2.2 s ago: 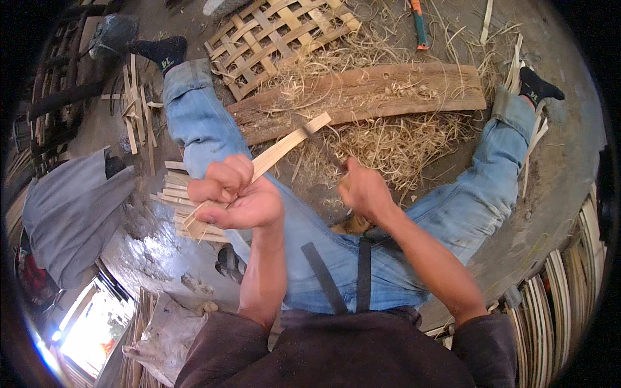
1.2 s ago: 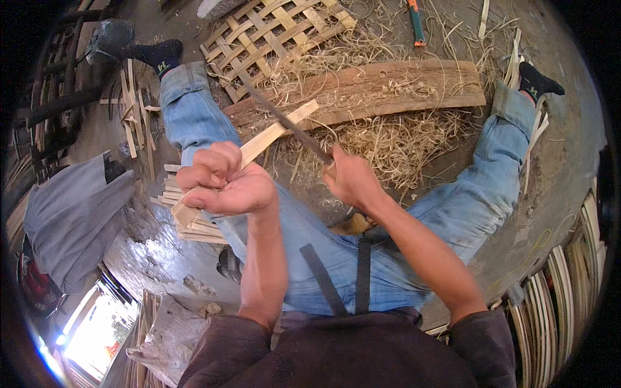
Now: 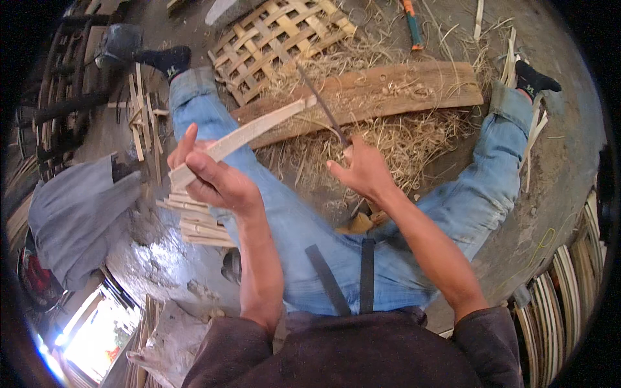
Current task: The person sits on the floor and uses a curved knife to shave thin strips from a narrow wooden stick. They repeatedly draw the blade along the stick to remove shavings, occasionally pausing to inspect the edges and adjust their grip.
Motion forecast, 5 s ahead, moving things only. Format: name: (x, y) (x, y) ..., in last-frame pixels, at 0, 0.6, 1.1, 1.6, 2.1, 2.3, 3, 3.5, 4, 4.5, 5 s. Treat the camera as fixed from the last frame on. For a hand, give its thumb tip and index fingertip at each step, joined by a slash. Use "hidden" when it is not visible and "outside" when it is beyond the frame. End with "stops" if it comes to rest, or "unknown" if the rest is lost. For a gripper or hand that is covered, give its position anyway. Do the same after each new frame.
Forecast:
narrow pale bamboo stick: (243, 136) (250, 139) (260, 126) (271, 105) (274, 91) (273, 87) (285, 92) (284, 91) (280, 95) (284, 94) (275, 118)
curved knife with wooden handle: (332, 121) (314, 127) (297, 133) (322, 121) (322, 120) (322, 117) (317, 120) (319, 118) (316, 115) (326, 122) (298, 135)
left hand: (189, 158)/(183, 129) (150, 217)/(174, 151) (153, 198)/(209, 147) (192, 172)/(224, 100) (202, 76)/(238, 69) (219, 112)/(252, 65) (200, 115)/(237, 77) (192, 118)/(229, 81) (186, 121)/(226, 85) (191, 126)/(234, 86) (190, 182)/(221, 125)
right hand: (336, 164)/(350, 150) (324, 173)/(337, 150) (312, 183)/(327, 159) (331, 164)/(343, 145) (333, 151)/(343, 137) (332, 153)/(343, 138) (329, 159)/(338, 144) (330, 156)/(339, 145) (325, 156)/(334, 143) (331, 161)/(343, 147) (322, 172)/(327, 154)

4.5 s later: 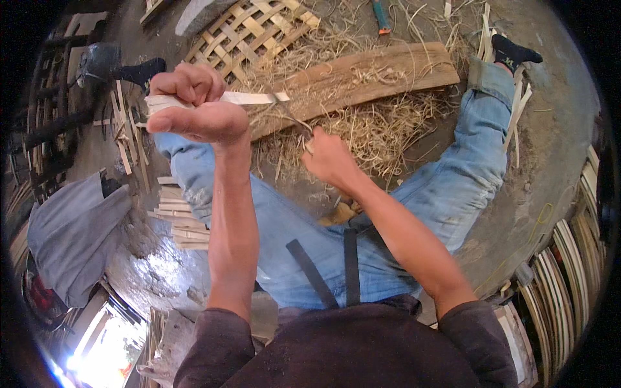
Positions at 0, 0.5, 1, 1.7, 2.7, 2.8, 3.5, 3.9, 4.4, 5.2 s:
narrow pale bamboo stick: (226, 97) (224, 120) (220, 125) (220, 126) (228, 117) (227, 117) (236, 113) (235, 119) (230, 118) (223, 120)
curved knife with wooden handle: (294, 118) (266, 134) (283, 125) (294, 126) (290, 122) (289, 122) (291, 118) (296, 120) stops
left hand: (142, 140)/(186, 97) (149, 189)/(180, 135) (144, 187)/(179, 143) (131, 196)/(178, 131) (142, 161)/(187, 129) (141, 160)/(189, 128) (156, 165)/(202, 129) (164, 197)/(197, 146) (154, 192)/(188, 145) (145, 183)/(186, 135)
right hand: (303, 156)/(314, 141) (292, 168)/(297, 149) (310, 157)/(316, 144) (311, 161)/(320, 147) (294, 161)/(301, 145) (298, 157)/(305, 142) (308, 153)/(314, 140) (317, 153)/(321, 139) (314, 152)/(318, 137) (306, 147)/(315, 135)

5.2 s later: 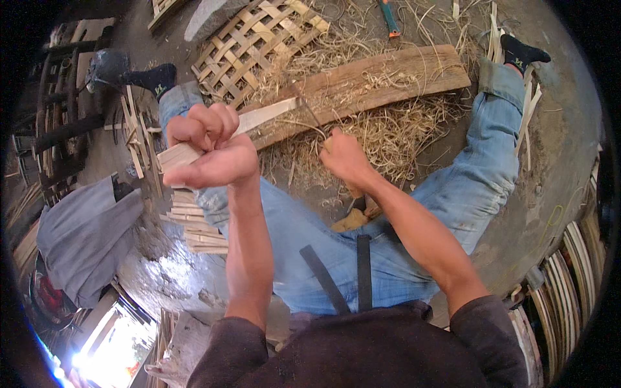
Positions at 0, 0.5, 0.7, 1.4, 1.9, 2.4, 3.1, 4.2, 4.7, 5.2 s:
narrow pale bamboo stick: (240, 123) (230, 119) (232, 121) (231, 111) (234, 108) (233, 110) (227, 113) (237, 128) (231, 125) (228, 132)
curved knife with wooden handle: (314, 117) (284, 130) (299, 124) (300, 121) (299, 116) (297, 116) (292, 120) (299, 121) (304, 112) (289, 125)
left hand: (160, 188)/(201, 138) (144, 169)/(185, 129) (146, 162)/(187, 130) (142, 142)/(188, 119) (139, 136)/(187, 111) (140, 137)/(187, 115) (133, 153)/(179, 119) (156, 177)/(194, 148) (146, 158)/(189, 141) (148, 168)/(184, 144)
right hand: (321, 149)/(330, 137) (299, 172)/(307, 153) (313, 163)/(317, 145) (324, 154)/(327, 137) (322, 144)/(328, 134) (319, 146)/(324, 131) (312, 156)/(317, 139) (320, 154)/(325, 143) (326, 154)/(335, 143) (315, 161)/(323, 147)

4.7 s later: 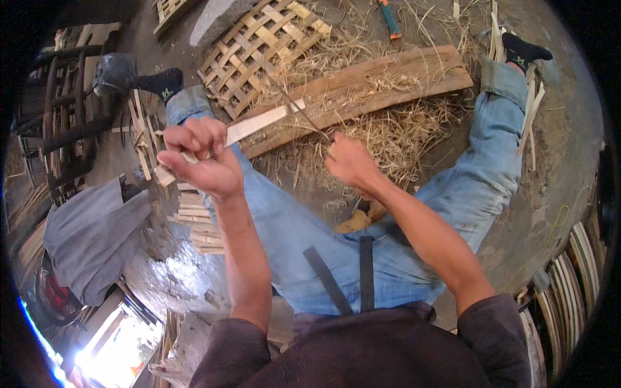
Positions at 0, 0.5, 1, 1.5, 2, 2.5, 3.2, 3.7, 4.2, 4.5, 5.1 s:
narrow pale bamboo stick: (234, 133) (232, 139) (239, 139) (231, 142) (235, 146) (231, 143) (222, 130) (219, 129) (219, 124) (224, 140) (230, 153)
curved knife with wooden handle: (308, 118) (293, 131) (239, 222) (294, 142) (307, 125) (294, 127) (280, 138) (291, 135) (298, 131) (290, 142) (292, 145)
left hand: (154, 163)/(195, 147) (156, 172)/(190, 150) (160, 181)/(191, 160) (163, 182)/(197, 159) (170, 189)/(203, 164) (164, 203)/(189, 150) (139, 175)/(172, 143) (128, 166)/(164, 141) (129, 165)/(163, 137) (145, 175)/(179, 159) (155, 199)/(190, 180)
right hand: (329, 160)/(339, 149) (318, 166)/(327, 153) (281, 275)/(296, 244) (313, 178)/(320, 159) (329, 160)/(335, 145) (308, 169)/(322, 155) (304, 180)/(315, 162) (322, 167)/(327, 154) (330, 159)/(336, 147) (317, 175)/(323, 162) (321, 172)/(324, 156)

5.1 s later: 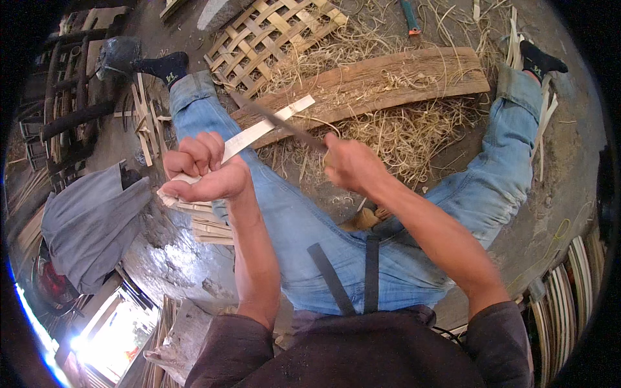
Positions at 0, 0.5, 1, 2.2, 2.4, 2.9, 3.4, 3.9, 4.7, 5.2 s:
narrow pale bamboo stick: (239, 142) (240, 139) (239, 141) (244, 141) (239, 134) (226, 119) (323, 191) (324, 175) (282, 208) (316, 216)
curved knife with wooden handle: (303, 136) (317, 129) (322, 123) (325, 117) (290, 136) (318, 117) (344, 124) (349, 117) (262, 181) (347, 163)
left hand: (154, 190)/(193, 170) (155, 186)/(194, 166) (160, 179)/(195, 166) (169, 218)/(203, 166) (160, 204)/(194, 153) (129, 157)/(168, 131) (356, 272)/(347, 247) (328, 180)/(322, 174) (288, 214)/(299, 211) (315, 215)/(334, 210)
right hand: (331, 166)/(336, 149) (340, 162)/(345, 149) (347, 155)/(352, 138) (336, 155)/(347, 142) (311, 178)/(320, 160) (327, 151)/(336, 142) (317, 145)/(320, 142) (317, 156)/(333, 141) (289, 224)/(292, 191) (381, 196)/(381, 176)

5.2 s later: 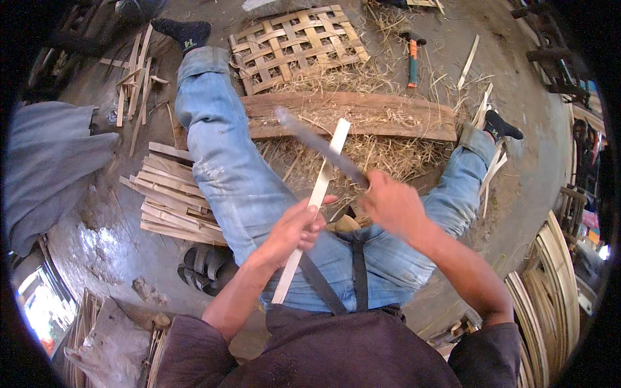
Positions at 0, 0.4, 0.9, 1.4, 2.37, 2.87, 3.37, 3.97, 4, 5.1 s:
narrow pale bamboo stick: (313, 209) (320, 216) (334, 217) (331, 217) (339, 230) (331, 233) (332, 232) (335, 244) stops
curved knife with wooden handle: (346, 167) (377, 156) (390, 137) (347, 210) (358, 188) (369, 177) (364, 183) (354, 209) (359, 192) (356, 195)
left hand: (316, 206)/(330, 206) (323, 218)/(337, 214) (332, 228)/(348, 235) (331, 230)/(331, 246) (343, 239)/(342, 254) (336, 244)/(336, 259) (339, 235)/(345, 245) (344, 248)/(345, 255) (344, 248)/(345, 256) (339, 252)/(341, 260)
right hand: (372, 199)/(374, 183) (392, 189)/(398, 179) (360, 157)/(369, 153) (378, 226)/(383, 214) (384, 215)/(388, 209) (391, 201)/(396, 192) (365, 211)/(374, 199) (385, 218)/(390, 208) (385, 214)/(390, 205) (385, 209)/(388, 198)

